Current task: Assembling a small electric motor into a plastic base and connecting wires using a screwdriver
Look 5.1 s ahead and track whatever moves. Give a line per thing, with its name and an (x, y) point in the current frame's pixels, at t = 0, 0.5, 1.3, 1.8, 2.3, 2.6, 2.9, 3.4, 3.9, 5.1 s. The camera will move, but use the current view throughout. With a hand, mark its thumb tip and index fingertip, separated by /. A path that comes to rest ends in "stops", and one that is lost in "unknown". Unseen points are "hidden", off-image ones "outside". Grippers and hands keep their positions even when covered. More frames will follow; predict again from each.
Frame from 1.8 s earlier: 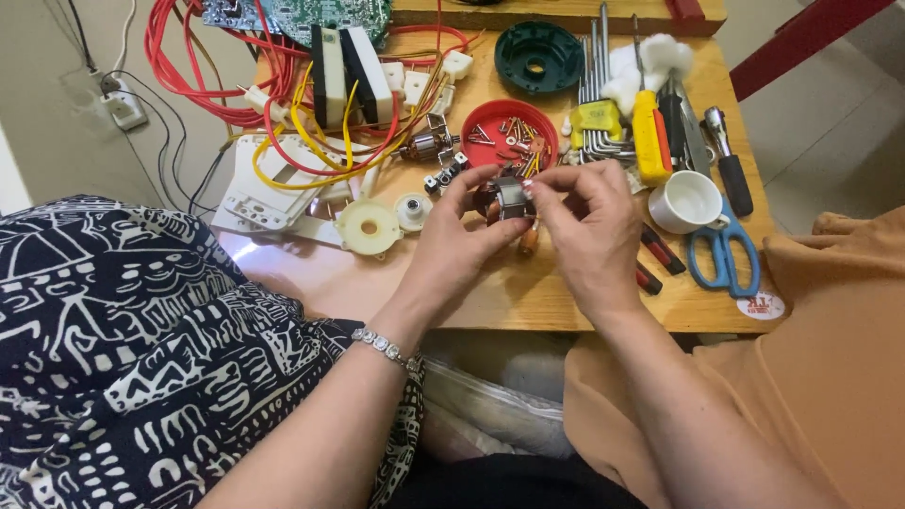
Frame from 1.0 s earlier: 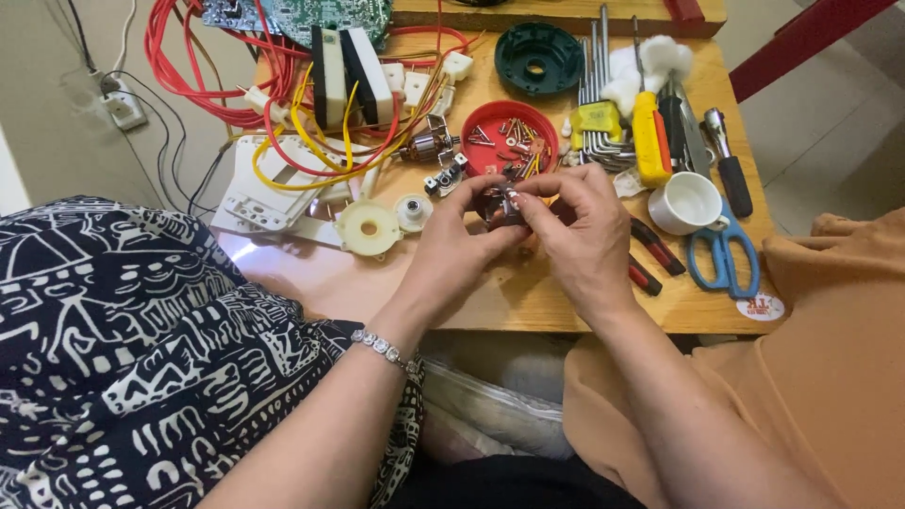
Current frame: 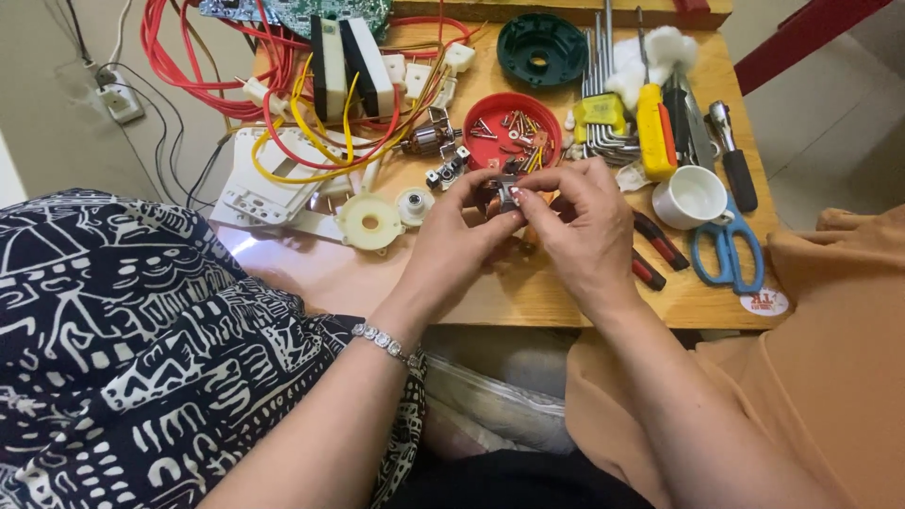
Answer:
grey metal motor stator with copper coils: (501, 195) (495, 197) (505, 204) (499, 205) (491, 207) (495, 204) (502, 206) (496, 210) (509, 217) (507, 216)
left hand: (527, 218)/(505, 175) (532, 220)/(501, 175) (537, 231)/(513, 177) (528, 228)/(505, 171) (522, 217)/(496, 167) (529, 218)/(504, 173) (534, 224)/(515, 178) (527, 230)/(508, 165) (535, 246)/(523, 163) (537, 241)/(523, 162)

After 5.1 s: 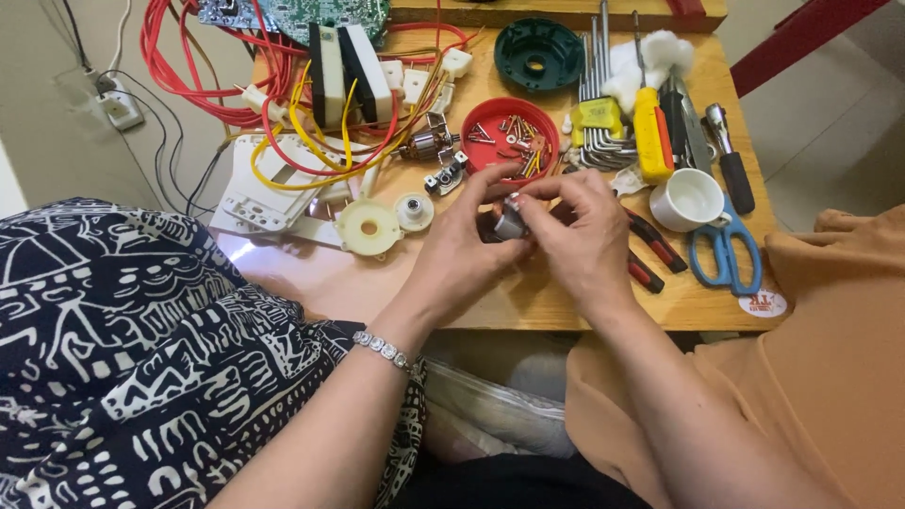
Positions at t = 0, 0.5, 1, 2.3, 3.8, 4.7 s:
grey metal motor stator with copper coils: (506, 221) (513, 205) (523, 208) (482, 193) (502, 202) (491, 200)
small white cotton wad: (513, 199) (552, 177) (545, 182) (518, 186) stops
left hand: (536, 245)/(521, 166) (532, 239)/(517, 179) (548, 246)/(530, 172) (425, 170)/(496, 211) (477, 175)/(502, 201) (445, 175)/(502, 208)
right hand: (524, 201)/(525, 191) (554, 177)/(555, 173) (540, 183)/(543, 179) (520, 184)/(525, 179) (520, 187)/(523, 179) (523, 192)/(526, 184)

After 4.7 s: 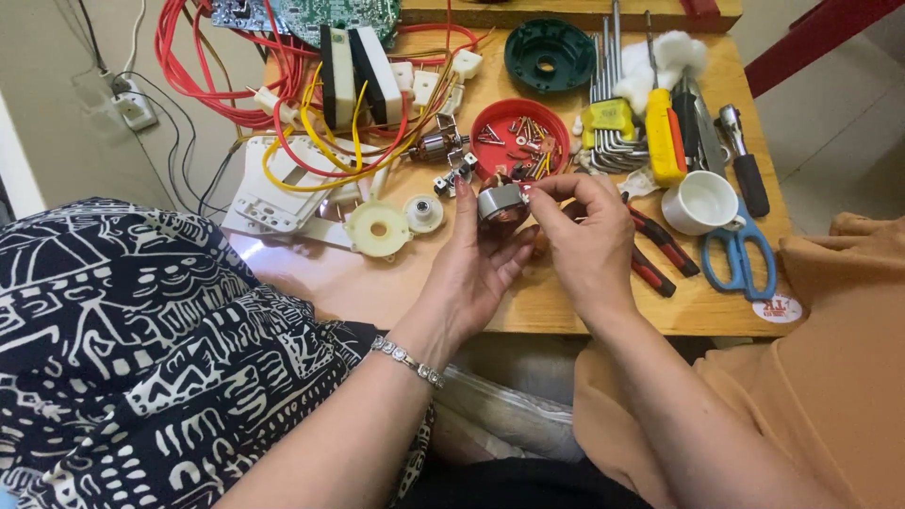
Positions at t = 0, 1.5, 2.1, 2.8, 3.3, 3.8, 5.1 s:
grey metal motor stator with copper coils: (502, 202) (496, 206) (525, 202) (525, 217) (502, 223) (490, 217) (494, 220)
small white cotton wad: (525, 188) (510, 194) (547, 178) (546, 177) (515, 195) (528, 192) (538, 200)
left hand: (457, 177)/(513, 210) (465, 177)/(513, 209) (495, 192)/(531, 206) (486, 185)/(517, 204) (474, 167)/(525, 203) (436, 171)/(515, 202) (523, 248)/(514, 187)
right hand: (535, 195)/(537, 186) (520, 201)/(522, 193) (553, 177)/(553, 175) (550, 176)/(556, 171) (525, 198)/(529, 193) (541, 192)/(539, 189) (541, 202)/(536, 192)

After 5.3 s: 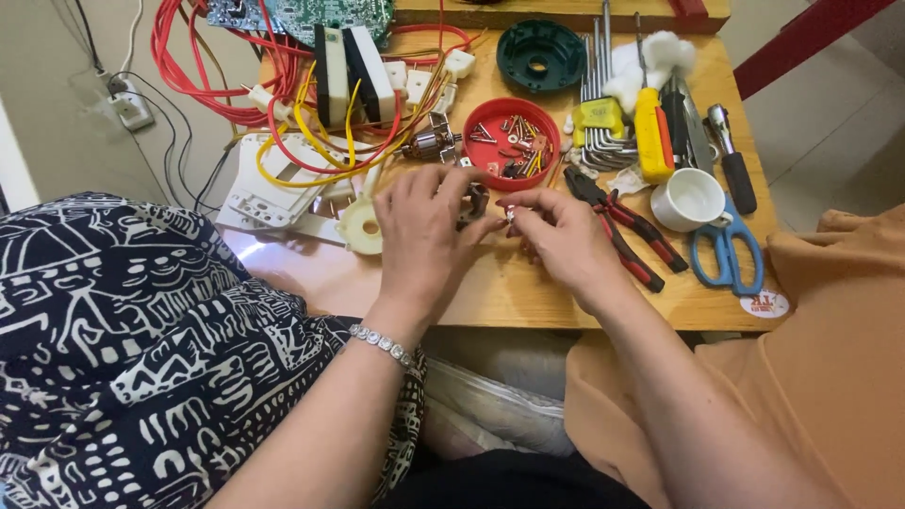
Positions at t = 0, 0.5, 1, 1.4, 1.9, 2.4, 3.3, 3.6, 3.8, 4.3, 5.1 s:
grey metal motor stator with copper coils: (471, 204) (462, 201) (453, 218) (452, 203) (413, 197) stops
small white cotton wad: (509, 212) hidden hidden hidden hidden (535, 181) (518, 195) (526, 185) (522, 186) (532, 181) (540, 177)
round cream plastic motor end cap with dark tip: hidden hidden (412, 187) (432, 140) (498, 196) (499, 193) (496, 191) (511, 198) stops
left hand: (500, 226)/(481, 177) (421, 206)/(408, 183) (415, 187)/(397, 178) (423, 137)/(409, 125) (503, 194)/(495, 166) (491, 190)/(490, 176) (497, 193)/(487, 171) (522, 204)/(511, 170) (515, 201)/(511, 168) (504, 197)/(503, 173) (488, 179)/(511, 187)
right hand: (521, 217)/(509, 203) (499, 233)/(498, 194) (492, 234)/(481, 199) (471, 265)/(474, 220) (488, 265)/(483, 250) (537, 181)/(539, 164) (527, 195)/(524, 182) (534, 189)/(533, 177) (532, 189)/(529, 177) (538, 183)/(536, 172) (543, 174)/(543, 166)

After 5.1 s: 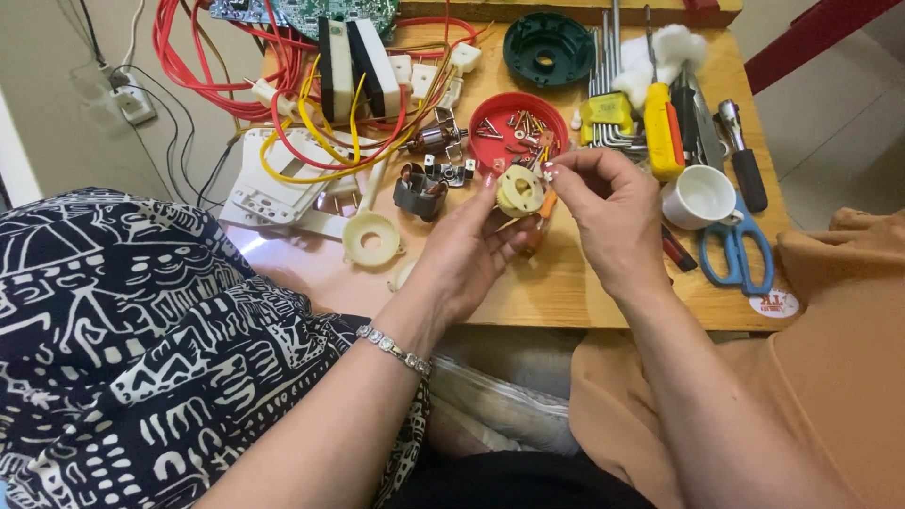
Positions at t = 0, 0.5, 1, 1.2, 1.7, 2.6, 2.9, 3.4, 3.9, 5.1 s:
small white cotton wad: (549, 173) (521, 188) (530, 186) (524, 177) (520, 183) (543, 172) (522, 188) (578, 178) hidden (570, 191)
round cream plastic motor end cap with dark tip: (519, 191) (508, 185) (505, 178) (518, 191) (513, 187) (511, 186) (503, 185) (497, 183) (496, 185) (469, 179)
left hand: (495, 174)/(518, 182) (487, 169)/(508, 175) (482, 166)/(500, 168) (504, 178)/(516, 178) (499, 176)/(511, 178) (490, 170)/(509, 175) (484, 170)/(497, 172) (505, 183)/(490, 161) (503, 189)/(490, 176) (482, 181)/(466, 159)
right hand: (552, 169)/(552, 160) (528, 190)/(525, 179) (538, 188)/(539, 179) (530, 182)/(529, 172) (529, 188)/(525, 179) (549, 173)/(550, 167) (528, 191)/(531, 181) (590, 179)/(591, 177) (534, 205)/(542, 192) (532, 238)/(529, 218)

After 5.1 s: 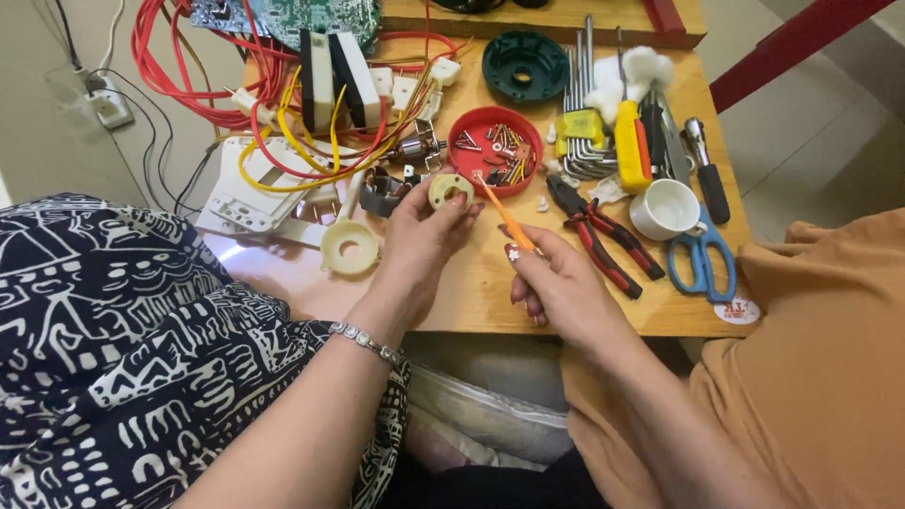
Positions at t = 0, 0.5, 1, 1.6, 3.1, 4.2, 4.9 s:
orange-handled screwdriver: (511, 223) (496, 227) (497, 229) (513, 245) (515, 237) (507, 225) (510, 239)
left hand: (463, 194)/(448, 171) (464, 196)/(449, 172) (467, 196)/(454, 168) (465, 207)/(461, 169) (470, 216)/(466, 176) stops
right hand: (513, 251)/(511, 230) (512, 242)/(500, 235) (518, 238)/(500, 233) (518, 240)/(493, 242) (518, 251)/(512, 226) (506, 236)/(498, 222) (504, 243)/(495, 217)

